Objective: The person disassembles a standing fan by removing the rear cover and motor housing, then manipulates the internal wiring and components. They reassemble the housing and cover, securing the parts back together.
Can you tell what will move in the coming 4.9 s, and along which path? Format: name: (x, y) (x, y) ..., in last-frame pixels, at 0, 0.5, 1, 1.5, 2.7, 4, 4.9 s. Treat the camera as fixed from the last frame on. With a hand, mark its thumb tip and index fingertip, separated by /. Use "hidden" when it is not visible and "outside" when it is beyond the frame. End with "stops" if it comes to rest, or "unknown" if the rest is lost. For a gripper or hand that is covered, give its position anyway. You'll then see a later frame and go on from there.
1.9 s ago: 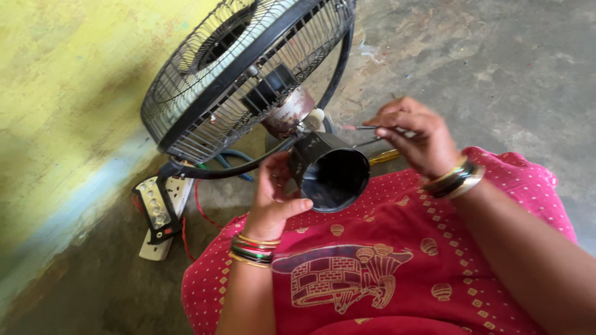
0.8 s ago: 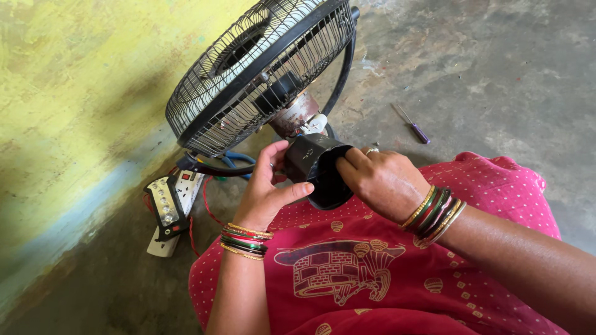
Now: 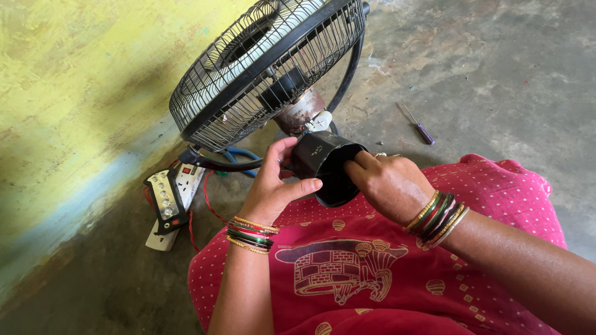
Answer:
black plastic motor cover: (326, 166) (329, 166) (331, 165) (332, 166) (337, 163) (353, 169) (393, 134)
thin black power wire: hidden hidden hidden hidden hidden (320, 178) (234, 203)
left hand: (317, 184)/(296, 139) (321, 186)/(300, 141) (329, 188)/(308, 140) (332, 188)/(311, 140) (337, 186)/(319, 140) (305, 177)/(307, 176) (209, 175)/(210, 172)
right hand: (363, 179)/(357, 172) (358, 181)/(355, 177) (356, 182)/(355, 179) (354, 183)/(353, 178) (347, 191)/(346, 182) (369, 160)/(374, 151) (428, 114)/(419, 93)

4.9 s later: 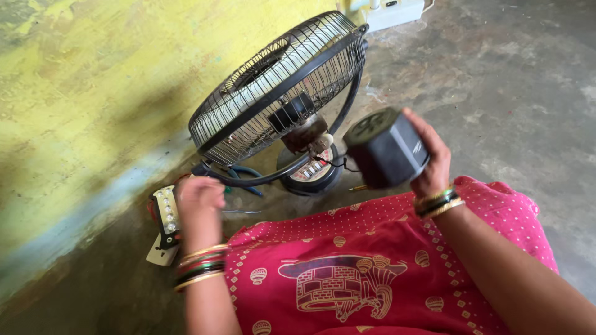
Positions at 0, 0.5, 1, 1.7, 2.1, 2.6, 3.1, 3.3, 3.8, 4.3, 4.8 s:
black plastic motor cover: (386, 149) (342, 194) (334, 214) (337, 182) (330, 184) (322, 186) (328, 172) (326, 173) (324, 175) (329, 167) (330, 165)
thin black power wire: (237, 211) (284, 210) (321, 210) (296, 227) (321, 221) (328, 221) (319, 212) (303, 205) (331, 217) (318, 214) (332, 202)
left hand: (215, 183)/(215, 181) (300, 193)/(300, 195) (325, 212)/(315, 207) (287, 216)/(285, 213) (326, 227)/(326, 229) (325, 234)/(323, 237) (306, 229)/(307, 232) (285, 220)/(288, 223) (324, 231)/(321, 223) (306, 227)/(305, 231) (344, 216)/(322, 203)
right hand: (418, 131)/(410, 113) (369, 180)/(365, 157) (355, 245)/(338, 165) (358, 206)/(337, 193) (347, 217)/(324, 215) (347, 214)/(328, 166) (346, 193)/(335, 151) (347, 198)/(332, 156) (349, 202)/(327, 170) (355, 186)/(334, 158) (348, 184)/(329, 161)

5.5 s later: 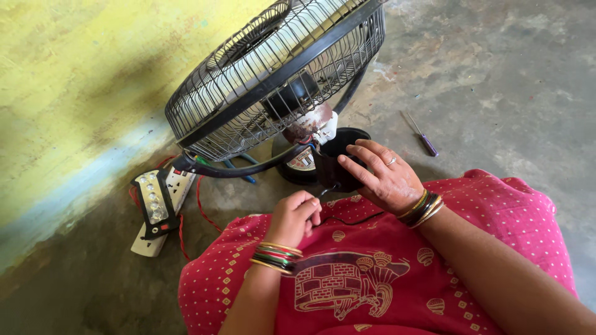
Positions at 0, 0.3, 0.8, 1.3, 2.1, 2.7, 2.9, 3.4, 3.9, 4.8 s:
left hand: (316, 200)/(318, 211) (326, 207)/(313, 198) (319, 196)/(313, 199) (334, 186)/(312, 157) (337, 188)/(320, 150) (338, 183)/(322, 151) (339, 181)/(324, 148) (339, 176)/(321, 153) (313, 161)/(306, 144) (292, 153)/(292, 144)
right hand: (364, 183)/(342, 155) (367, 186)/(345, 155) (365, 186)/(344, 156) (365, 187)/(348, 155) (355, 136)/(347, 122) (356, 156)/(352, 156) (368, 153)/(347, 120) (359, 150)/(347, 131) (354, 171)/(353, 132) (351, 175)/(349, 133)

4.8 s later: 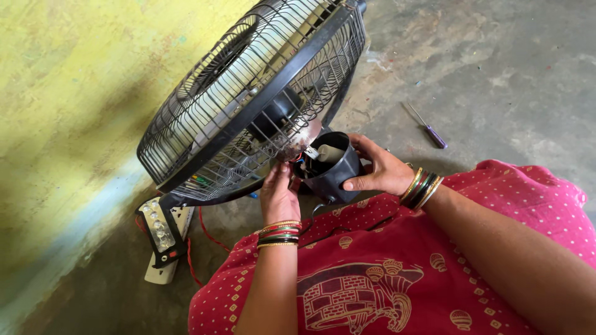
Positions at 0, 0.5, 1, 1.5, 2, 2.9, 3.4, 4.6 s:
black plastic motor cover: (332, 167) (334, 167) (335, 167) (340, 165) (342, 175) (342, 176) (338, 179) (337, 177)
black caged electric fan: (259, 104) (258, 102) (259, 95) (278, 84) (244, 99) (232, 93) stops
left hand: (284, 166)/(283, 156) (281, 164)/(283, 156) (284, 167)/(282, 162) (272, 136)/(191, 104) (162, 37)/(154, 66) (127, 81)/(73, 71) (266, 168)/(278, 164) (282, 173)/(285, 165)
right hand: (347, 187)/(342, 137) (349, 187)/(344, 137) (351, 186)/(345, 137) (353, 184)/(353, 131) (363, 191)/(354, 139) (361, 197)/(358, 134) (361, 199)/(353, 138) (356, 207)/(350, 137)

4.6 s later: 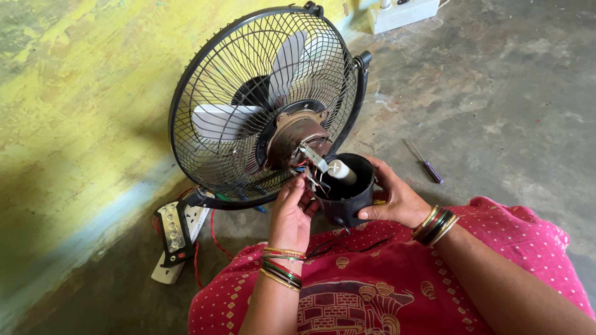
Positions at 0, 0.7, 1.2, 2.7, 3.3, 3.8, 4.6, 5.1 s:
left hand: (298, 182)/(301, 177) (290, 180)/(295, 176) (289, 178)/(293, 176) (305, 186)/(303, 180) (295, 184)/(296, 185) (293, 177)/(293, 190) (320, 205)/(311, 183) (328, 200)/(327, 188)
right hand: (361, 217)/(359, 158) (363, 214)/(358, 159) (361, 215)/(357, 160) (362, 213)/(357, 159) (359, 214)/(355, 160) (359, 212)/(355, 158) (359, 210)/(357, 163) (371, 197)/(375, 159)

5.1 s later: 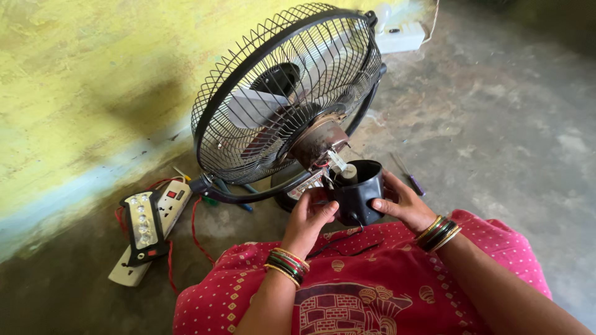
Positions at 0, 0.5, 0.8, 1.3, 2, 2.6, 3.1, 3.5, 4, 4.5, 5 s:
black plastic motor cover: (358, 193) (354, 180) (353, 175) (351, 175) (354, 177) (352, 176) (339, 194) (337, 191) (343, 183) (343, 187) (346, 189)
left hand: (334, 204)/(328, 194) (340, 194)/(329, 181) (337, 189)/(328, 176) (341, 191)/(322, 166) (331, 184)/(321, 170) (323, 192)/(311, 179) (340, 202)/(315, 169) (350, 216)/(312, 173) (345, 198)/(310, 167) (362, 208)/(318, 163) (365, 212)/(322, 164)
right hand: (377, 204)/(373, 170) (372, 182)/(371, 155) (367, 176)/(370, 151) (372, 184)/(370, 150) (356, 195)/(369, 152) (355, 195)/(374, 146) (374, 193)/(366, 171) (381, 187)/(372, 172) (372, 211)/(353, 167) (361, 173)/(354, 160) (359, 175)/(364, 161)

